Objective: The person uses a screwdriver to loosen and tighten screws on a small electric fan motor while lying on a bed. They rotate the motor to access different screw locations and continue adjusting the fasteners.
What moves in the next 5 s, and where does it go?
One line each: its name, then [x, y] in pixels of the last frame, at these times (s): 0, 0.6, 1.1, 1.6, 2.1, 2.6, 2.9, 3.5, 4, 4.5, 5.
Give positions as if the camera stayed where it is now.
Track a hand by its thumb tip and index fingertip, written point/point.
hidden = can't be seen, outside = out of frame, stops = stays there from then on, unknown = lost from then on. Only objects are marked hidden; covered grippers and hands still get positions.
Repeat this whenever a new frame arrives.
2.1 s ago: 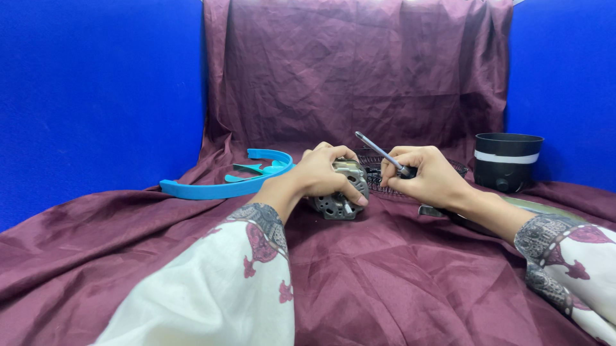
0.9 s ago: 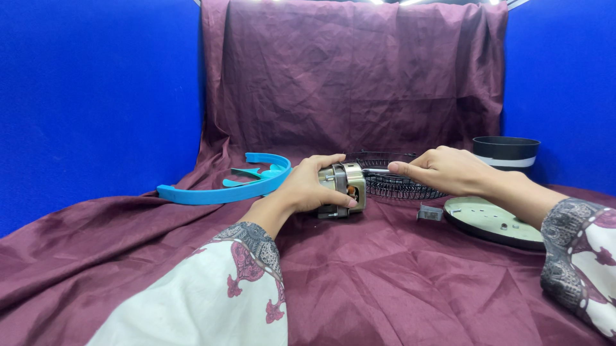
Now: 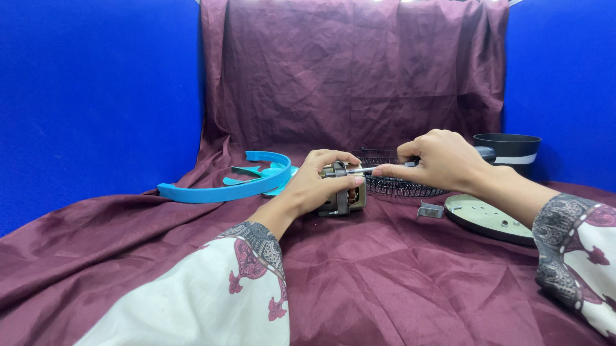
left hand: [361, 183]/[357, 163] [359, 176]/[353, 171] [326, 168]/[327, 162] [325, 174]/[327, 162] [322, 173]/[323, 162] [316, 172]/[320, 166] stops
right hand: [384, 176]/[409, 173] [394, 184]/[397, 166] [412, 177]/[397, 159] [427, 177]/[422, 155] [449, 144]/[442, 145] [458, 136]/[443, 147] [459, 132]/[431, 140] [473, 121]/[442, 130] [464, 143]/[449, 132] [458, 136]/[442, 137] [465, 136]/[447, 129]

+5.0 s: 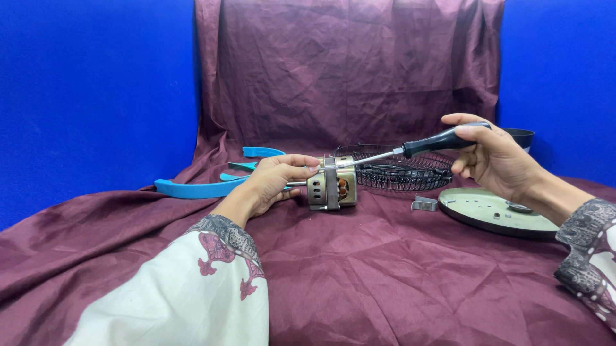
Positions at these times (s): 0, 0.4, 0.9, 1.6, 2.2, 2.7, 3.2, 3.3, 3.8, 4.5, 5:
black-handled screwdriver: [412, 149] [413, 149] [412, 143] [413, 152] [410, 144] [411, 143] [412, 148] [413, 147] [411, 136] stops
left hand: [313, 169]/[318, 164] [316, 168]/[319, 162] [316, 169]/[320, 162] [316, 170]/[319, 163] [318, 166]/[319, 152] [317, 166]/[320, 157] stops
right hand: [466, 130]/[448, 123] [477, 126]/[444, 124] [476, 117]/[457, 119] [462, 119]/[449, 123] [461, 117]/[446, 123] [474, 118]/[465, 101] [491, 116]/[477, 115] [491, 120]/[481, 110] [482, 114]/[486, 82] [466, 113]/[477, 101] [461, 127]/[481, 94]

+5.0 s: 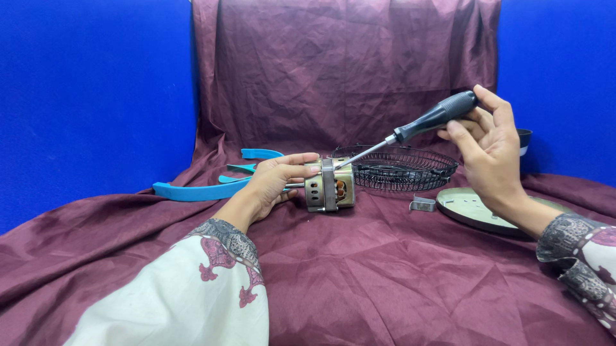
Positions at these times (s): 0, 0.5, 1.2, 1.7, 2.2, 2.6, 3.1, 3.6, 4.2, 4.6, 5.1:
black-handled screwdriver: [404, 134] [404, 136] [405, 138] [405, 139] [404, 138] [405, 141] [406, 144] [404, 139] [403, 142] [406, 147] [404, 142]
right hand: [456, 127]/[475, 95] [465, 121]/[473, 94] [461, 120]/[468, 99] [462, 116]/[467, 99] [461, 124]/[467, 100] [460, 120]/[471, 110] [455, 126]/[465, 106] [460, 118]/[467, 95] [469, 114]/[456, 106] [476, 118]/[457, 115] [469, 117]/[457, 113]

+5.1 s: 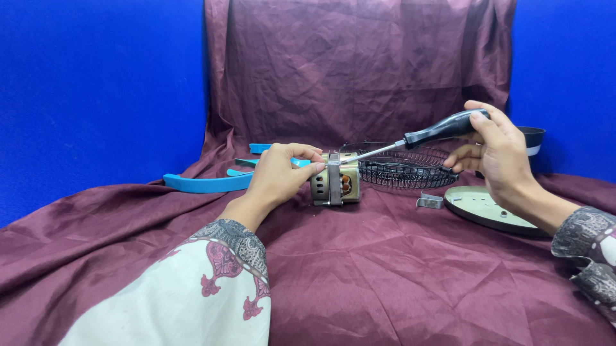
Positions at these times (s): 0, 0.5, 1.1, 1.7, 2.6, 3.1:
right hand: [481, 114]/[468, 110] [481, 108]/[471, 99] [495, 111]/[463, 109] [480, 108]/[470, 92] [491, 109]/[470, 118] [488, 107]/[475, 118]

